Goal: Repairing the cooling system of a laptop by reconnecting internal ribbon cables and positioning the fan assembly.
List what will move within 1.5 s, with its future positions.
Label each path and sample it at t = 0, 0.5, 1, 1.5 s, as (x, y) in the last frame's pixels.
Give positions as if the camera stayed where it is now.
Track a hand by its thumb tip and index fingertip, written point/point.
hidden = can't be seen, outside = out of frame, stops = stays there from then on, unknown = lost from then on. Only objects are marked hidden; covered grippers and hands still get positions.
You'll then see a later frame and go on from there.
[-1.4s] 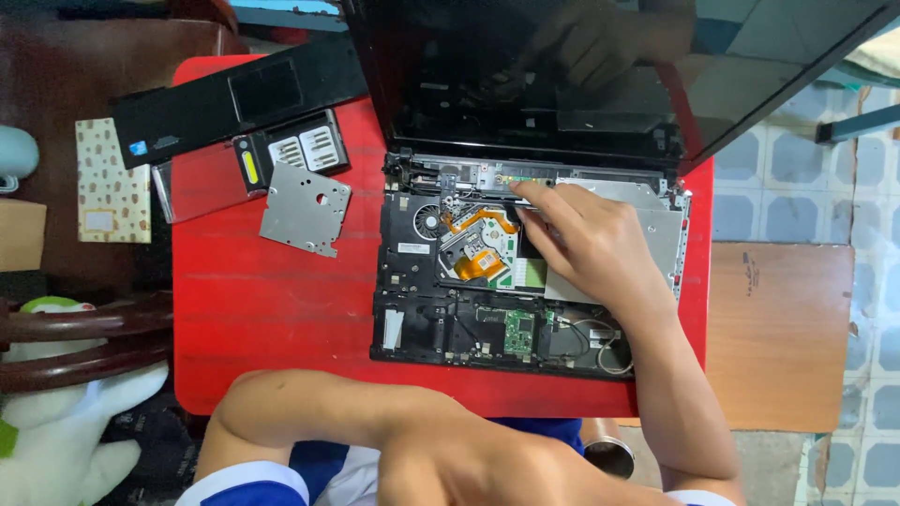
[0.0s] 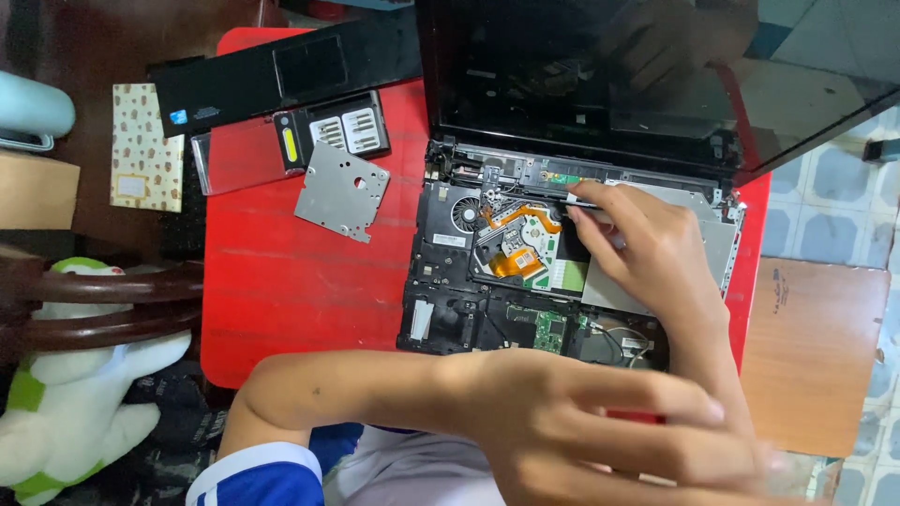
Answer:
left hand: (657, 501)/(741, 493) (632, 486)/(640, 461) (624, 485)/(685, 452) (588, 497)/(591, 466)

